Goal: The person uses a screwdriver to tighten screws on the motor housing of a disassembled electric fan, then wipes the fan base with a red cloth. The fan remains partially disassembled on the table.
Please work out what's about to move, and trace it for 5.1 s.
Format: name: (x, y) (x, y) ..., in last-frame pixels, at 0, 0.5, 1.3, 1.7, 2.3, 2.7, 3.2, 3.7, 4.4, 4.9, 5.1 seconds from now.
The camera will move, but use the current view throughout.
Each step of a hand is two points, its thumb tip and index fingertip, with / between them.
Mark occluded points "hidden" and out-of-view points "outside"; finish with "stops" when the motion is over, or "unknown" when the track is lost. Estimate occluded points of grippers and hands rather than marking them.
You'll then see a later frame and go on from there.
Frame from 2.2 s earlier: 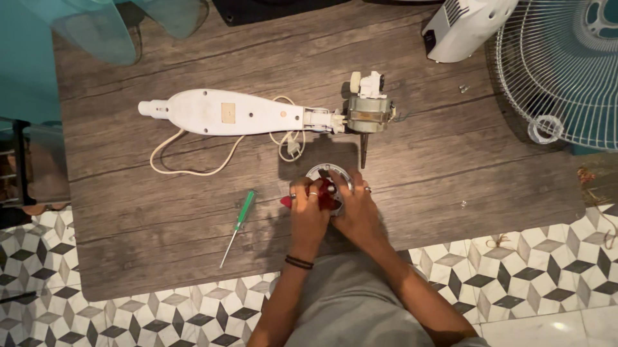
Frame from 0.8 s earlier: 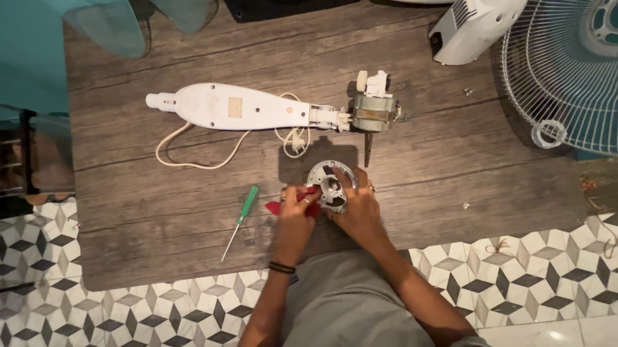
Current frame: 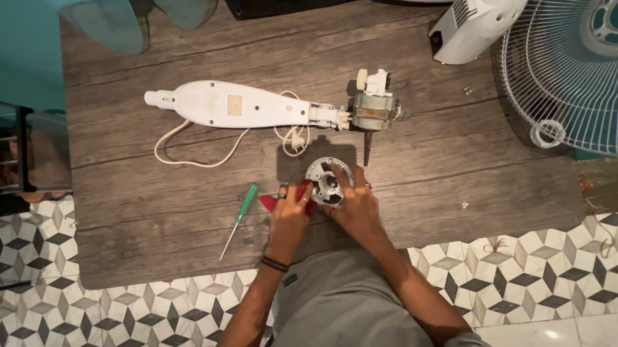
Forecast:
red cloth: (295, 200) (298, 208) (307, 206) (311, 198) (312, 193) (312, 199) (321, 190) (329, 179) (313, 207) (300, 206) (304, 212)
round white motor cover plate: (329, 182) (326, 180) (327, 180) (328, 178) (327, 178) (328, 176) (328, 175) (329, 173) (323, 169) (331, 167) (332, 169)
left hand: (300, 208)/(310, 183) (303, 216)/(307, 190) (312, 217)/(312, 188) (314, 205)/(314, 183) (317, 193)/(312, 178) (324, 204)/(340, 185) (329, 190)/(327, 170) (332, 186)/(338, 160) (324, 211)/(332, 187) (304, 211)/(305, 185) (312, 213)/(311, 185)
right hand: (323, 209)/(333, 164) (325, 216)/(331, 164) (329, 209)/(335, 163) (329, 210)/(335, 162) (325, 209)/(333, 161) (336, 206)/(335, 161) (330, 201)/(347, 162) (336, 205)/(353, 157) (341, 203)/(350, 164) (340, 183)/(351, 187) (337, 193)/(341, 185)

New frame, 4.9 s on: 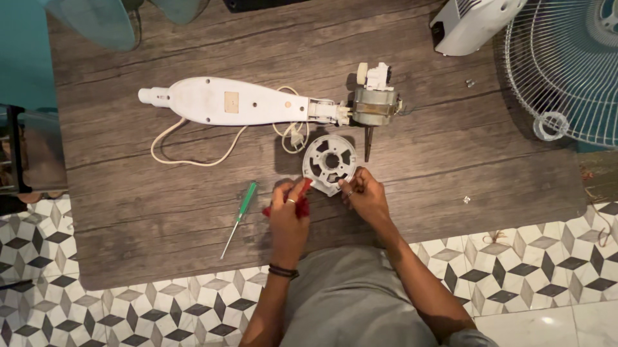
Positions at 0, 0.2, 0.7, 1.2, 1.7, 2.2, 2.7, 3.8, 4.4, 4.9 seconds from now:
red cloth: (299, 204) (304, 210) (275, 204) (281, 207) (299, 209) (296, 207) (296, 202) (287, 176) (293, 186) (290, 199)
left hand: (303, 209)/(304, 183) (311, 211)/(311, 183) (307, 195)/(309, 173) (312, 205)/(312, 180) (314, 212)/(319, 183) (316, 208)/(316, 178) (314, 202)/(316, 178) (302, 176)/(304, 159) (303, 193)/(307, 171) (328, 207)/(328, 184)
right hand: (339, 180)/(351, 184) (336, 190)/(340, 182) stops

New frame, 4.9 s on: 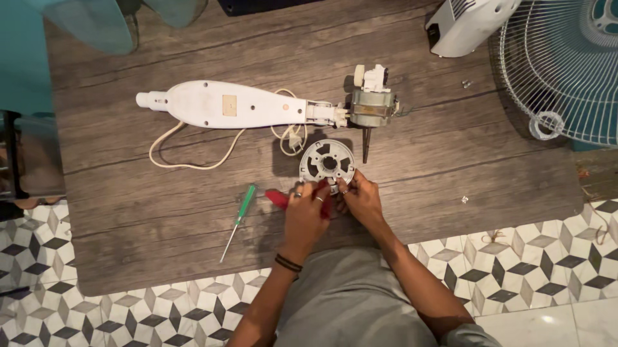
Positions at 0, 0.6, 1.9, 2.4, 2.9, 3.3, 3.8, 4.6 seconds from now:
red cloth: (288, 200) (294, 215) (271, 199) (273, 207) stops
round white motor cover plate: (328, 166) (323, 169) (324, 167) (326, 174) (328, 182) (318, 181) (302, 179) (359, 162)
white fan stand with motor and cord: (253, 107) (253, 107) (253, 107) (253, 107) (246, 107) (253, 105) (256, 100) (261, 94)
left hand: (325, 209)/(326, 185) (317, 221)/(322, 193) (296, 212)/(279, 181) (313, 199)/(319, 182) (308, 199)/(306, 188) (300, 196)/(298, 186) (281, 190)/(276, 177) (335, 150)/(335, 130)
right hand: (337, 181)/(338, 179) (347, 175)/(343, 182) (344, 178)/(340, 184) (357, 178)/(346, 191) (358, 143)/(357, 139) (366, 137)/(363, 145) (370, 150)/(358, 162) (376, 145)/(364, 146)

